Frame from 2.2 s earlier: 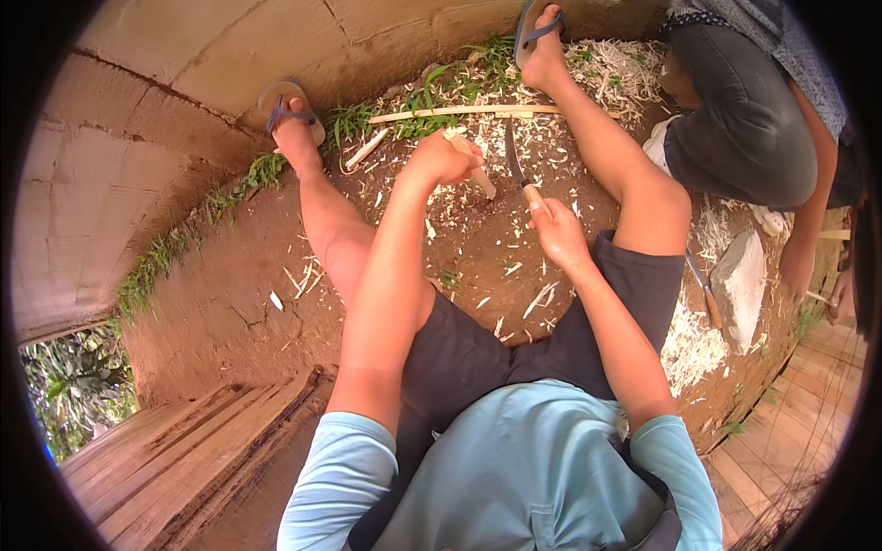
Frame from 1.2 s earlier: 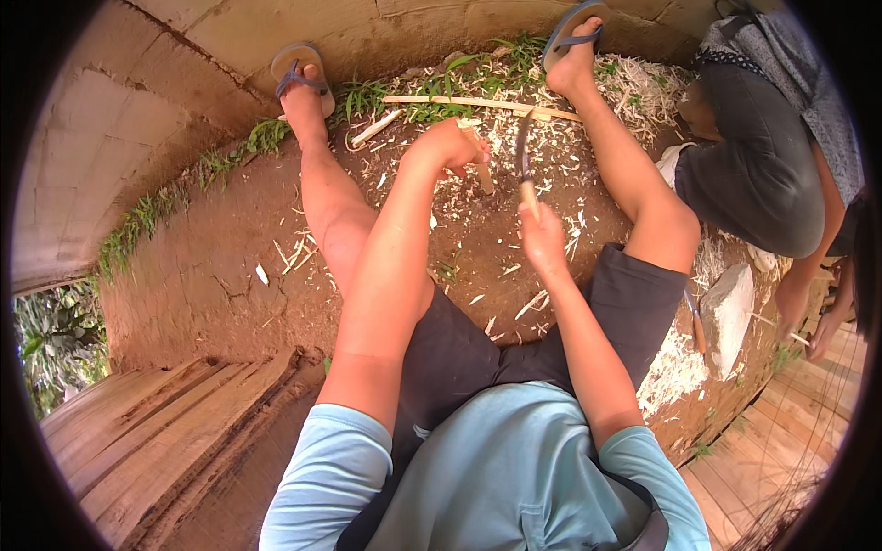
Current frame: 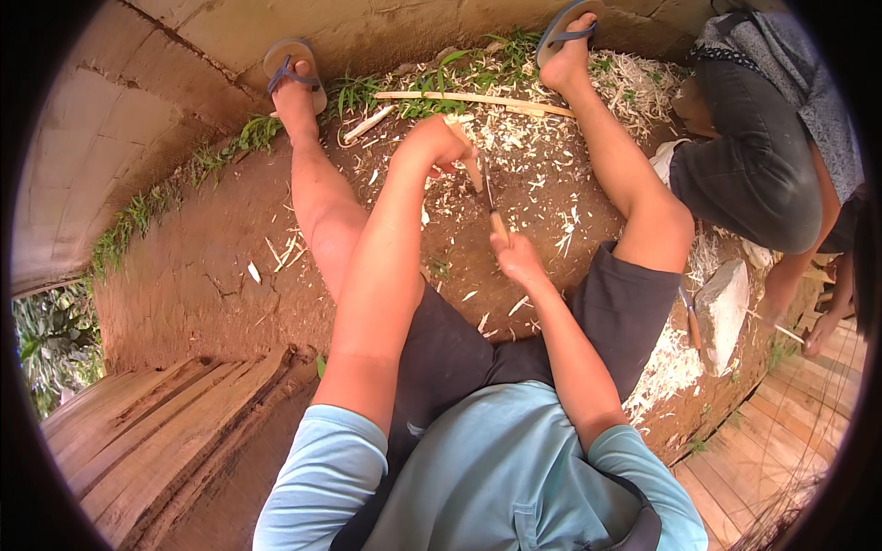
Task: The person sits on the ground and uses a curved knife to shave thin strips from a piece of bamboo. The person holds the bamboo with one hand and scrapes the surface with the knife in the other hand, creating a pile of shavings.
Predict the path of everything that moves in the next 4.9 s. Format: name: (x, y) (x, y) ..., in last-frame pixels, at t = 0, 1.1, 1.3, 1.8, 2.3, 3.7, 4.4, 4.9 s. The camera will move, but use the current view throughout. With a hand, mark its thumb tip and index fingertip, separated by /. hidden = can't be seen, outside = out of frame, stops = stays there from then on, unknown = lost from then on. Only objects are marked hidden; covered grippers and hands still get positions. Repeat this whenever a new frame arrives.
curved knife with wooden handle: (491, 204) (512, 157) (647, 143) (658, 213) (566, 175) (652, 204) (527, 178) (544, 151)
short flat bamboo strip: (467, 156) (458, 159) (461, 159) (454, 158) (460, 157) (454, 157) (465, 163) (464, 138)
left hand: (473, 154)/(465, 152) (461, 161)/(453, 159) (465, 159)/(457, 158) (456, 160)/(449, 157) (464, 160)/(452, 156) (462, 142)/(449, 142) (471, 161)/(475, 154) (478, 141)/(466, 136)
right hand: (498, 219)/(507, 221) (514, 187)/(508, 202) (594, 163)/(582, 154) (583, 191)/(582, 180) (523, 202)/(526, 205) (576, 185)/(567, 185) (520, 220)/(517, 208) (527, 201)/(532, 188)

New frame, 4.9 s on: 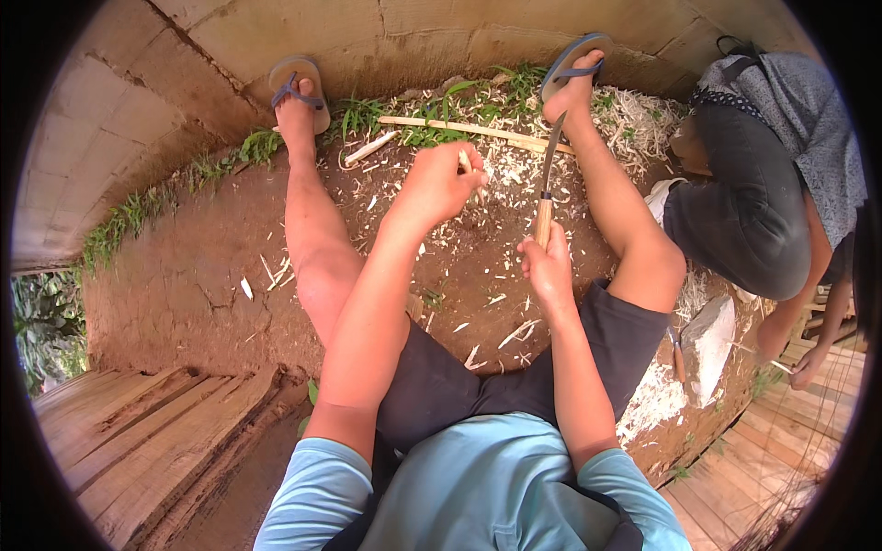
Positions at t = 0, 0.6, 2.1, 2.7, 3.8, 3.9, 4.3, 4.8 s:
curved knife with wooden handle: (546, 190) (546, 168) (517, 204) (500, 234) (530, 222) (556, 184) (536, 195) (555, 190)
short flat bamboo strip: (470, 175) (437, 179) (450, 160) (456, 178) (470, 185) stops
left hand: (484, 179)/(472, 173) (433, 161)/(420, 172) (450, 148)/(446, 150) (454, 171)/(450, 168) (457, 180)/(455, 173) (454, 180)/(453, 174) (463, 179)/(461, 172) (454, 185)/(450, 180)
right hand: (526, 239)/(531, 226) (546, 200)/(532, 209) (530, 230)/(508, 240) (505, 246)/(508, 248) (512, 245)/(512, 260) (538, 219)/(538, 230) (528, 226)/(530, 242) (532, 229)/(537, 240)

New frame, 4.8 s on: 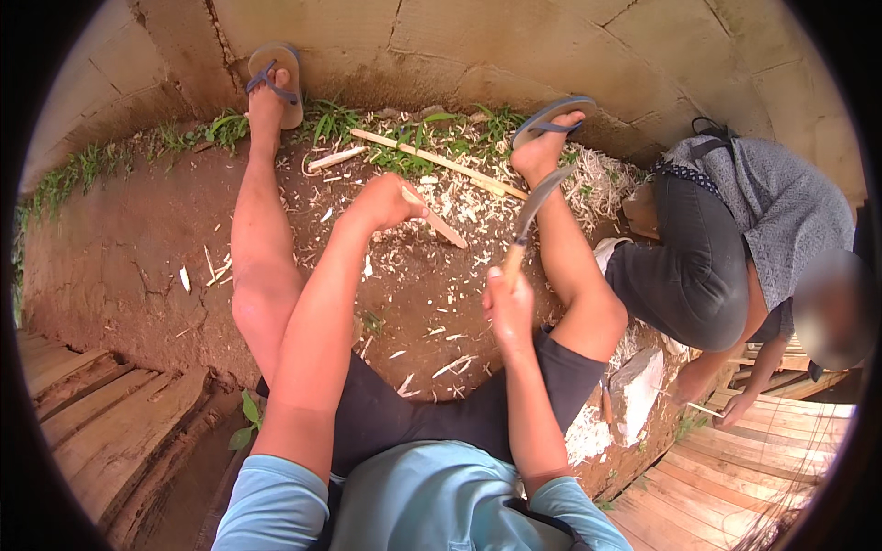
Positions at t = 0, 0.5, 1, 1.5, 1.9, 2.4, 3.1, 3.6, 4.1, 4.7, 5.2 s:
curved knife with wooden handle: (520, 237) (556, 241) (514, 235) (642, 201) (491, 214) (448, 257) (550, 162) (610, 138) (469, 159) (494, 171) (497, 183)
short flat bamboo strip: (433, 218) (437, 221) (430, 223) (412, 222) (402, 220) (402, 211) (472, 143) (508, 247) (391, 202) (429, 211) (431, 222)
left hand: (422, 214)/(418, 208) (428, 218)/(428, 209) (415, 221)/(408, 213) (377, 198)/(367, 202) (372, 192)/(367, 195) (385, 186)/(372, 190) (435, 139)/(443, 128) (468, 185)/(494, 184) (410, 158)/(401, 149) (449, 171)/(446, 176) (447, 172)/(448, 205)
right hand: (491, 270)/(493, 281) (530, 267)/(531, 270) (491, 265)/(494, 278) (598, 243)/(586, 234) (482, 251)/(481, 262) (433, 275)/(425, 288) (532, 199)/(532, 197) (566, 164)/(567, 163) (493, 196)/(503, 171) (491, 189)/(507, 183) (499, 195)/(506, 202)

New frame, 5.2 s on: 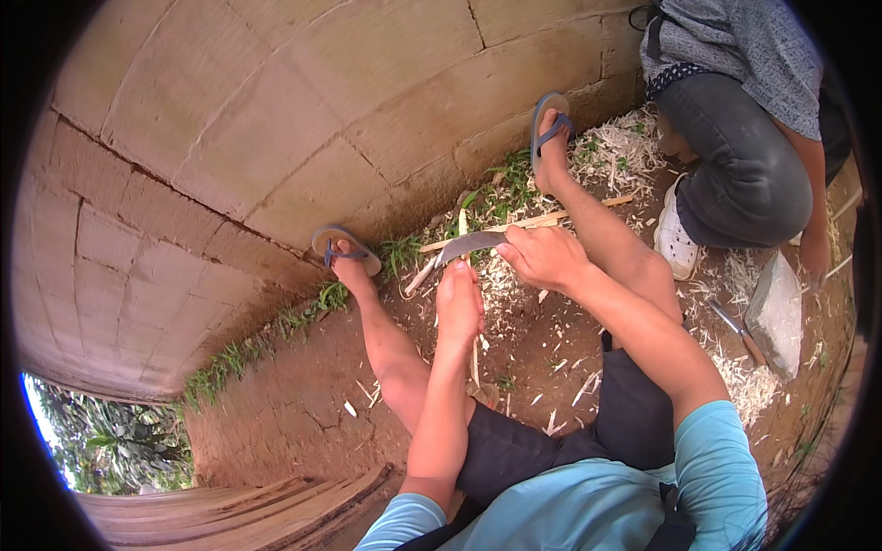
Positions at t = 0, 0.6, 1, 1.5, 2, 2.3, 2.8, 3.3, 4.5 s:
curved knife with wooden handle: (499, 240) (508, 232) (512, 237) (514, 237) (515, 238) (511, 250) (481, 233) (458, 192) (508, 226)
short flat bamboo strip: (469, 298) (469, 289) (473, 295) (487, 307) (476, 298) (475, 304) (462, 300) (470, 280) (488, 289)
left hand: (455, 260)/(476, 278) (462, 257)/(476, 269) (464, 263)/(479, 276) (468, 268)/(489, 281) (468, 264)/(480, 260) (469, 265)/(482, 264) (451, 259)/(466, 264) (444, 238)/(459, 244) (474, 241)/(488, 250)
right hand: (502, 248)/(519, 245) (512, 240)/(527, 240) (512, 241)/(531, 239) (513, 240)/(531, 240) (521, 247)/(528, 234) (510, 260)/(518, 245) (474, 246)/(495, 223) (452, 208)/(472, 183) (506, 227)/(529, 216)

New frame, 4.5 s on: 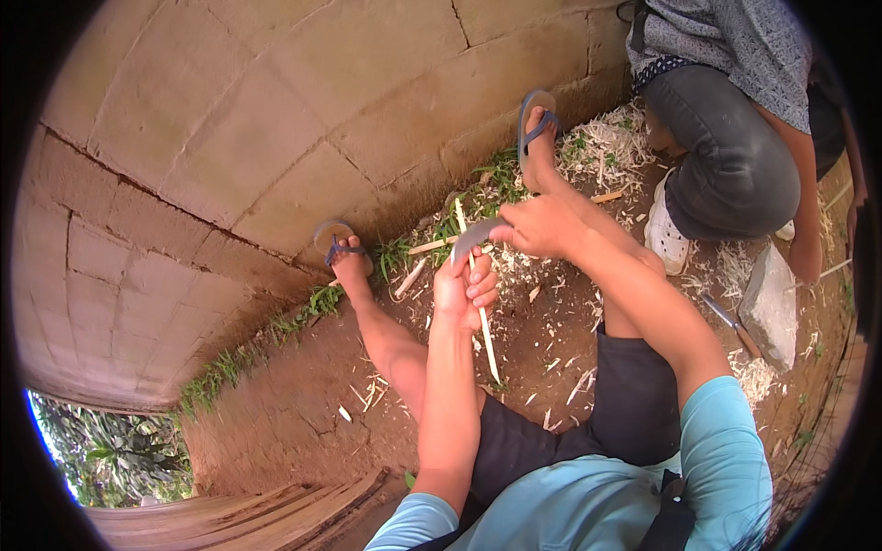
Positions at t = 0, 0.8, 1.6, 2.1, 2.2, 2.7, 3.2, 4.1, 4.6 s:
curved knife with wooden handle: (496, 226) (505, 210) (496, 232) (521, 232) (520, 234) (513, 233) (548, 168) (506, 250) (499, 257)
short flat bamboo strip: (477, 291) (495, 299) (495, 294) (500, 302) (511, 319) (509, 317) (542, 335) (488, 309) (485, 313)
left hand: (461, 242)/(476, 250) (483, 239)/(494, 251) (479, 245)/(490, 255) (488, 255)/(501, 262) (492, 257)/(507, 266) (496, 256)/(507, 267) (535, 290)/(548, 301) (486, 271)/(492, 268) (488, 277)/(494, 278)
right hand: (494, 227)/(517, 215) (493, 232)/(514, 220) (492, 237)/(513, 230) (526, 225)/(544, 228) (520, 235)/(538, 232) (508, 229)/(530, 226) (549, 167)/(559, 186) (500, 260)/(521, 249) (498, 264)/(519, 250)

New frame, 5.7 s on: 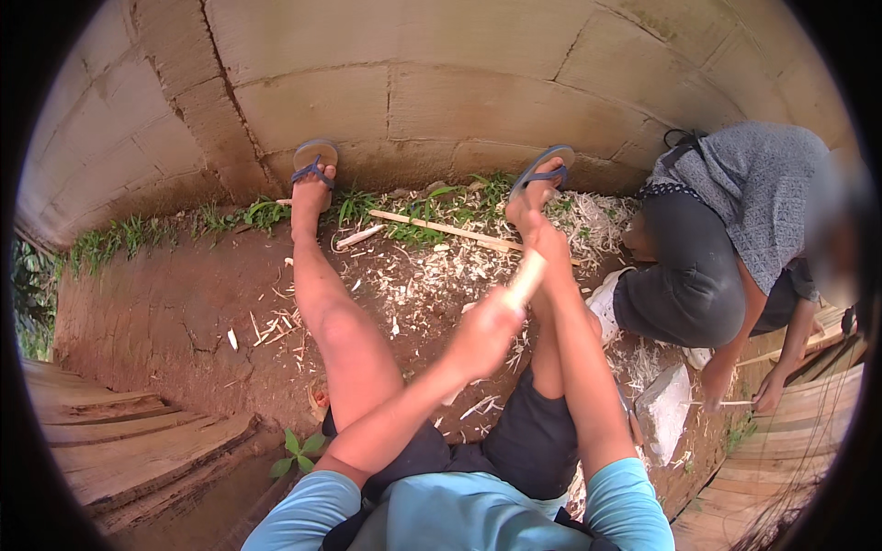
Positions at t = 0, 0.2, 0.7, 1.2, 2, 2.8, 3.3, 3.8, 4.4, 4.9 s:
curved knife with wooden handle: (531, 209) (574, 204) (484, 255) (502, 251) (478, 264) (486, 268) (483, 277) (492, 279) (476, 278) (559, 211)
short flat bamboo strip: (493, 324) (492, 333) (441, 310) (452, 309) (436, 310) (443, 320) (444, 322) (467, 333) (444, 330) (511, 393)
left hand: (514, 312)/(517, 310) (512, 317)/(515, 319) (441, 267)/(457, 282) (462, 268)/(469, 289) (433, 261)/(453, 283) (442, 272)/(457, 296) (458, 286)/(462, 303) (470, 292)/(481, 314) (444, 285)/(456, 308) (501, 351)/(510, 374)
right hand: (529, 226)/(533, 234) (572, 208)/(563, 224) (480, 262)/(492, 260) (495, 255)/(509, 256) (485, 277)/(481, 248) (488, 278)/(488, 256) (482, 282)/(487, 273) (493, 284)/(495, 277) (471, 285)/(486, 281) (564, 218)/(556, 231)

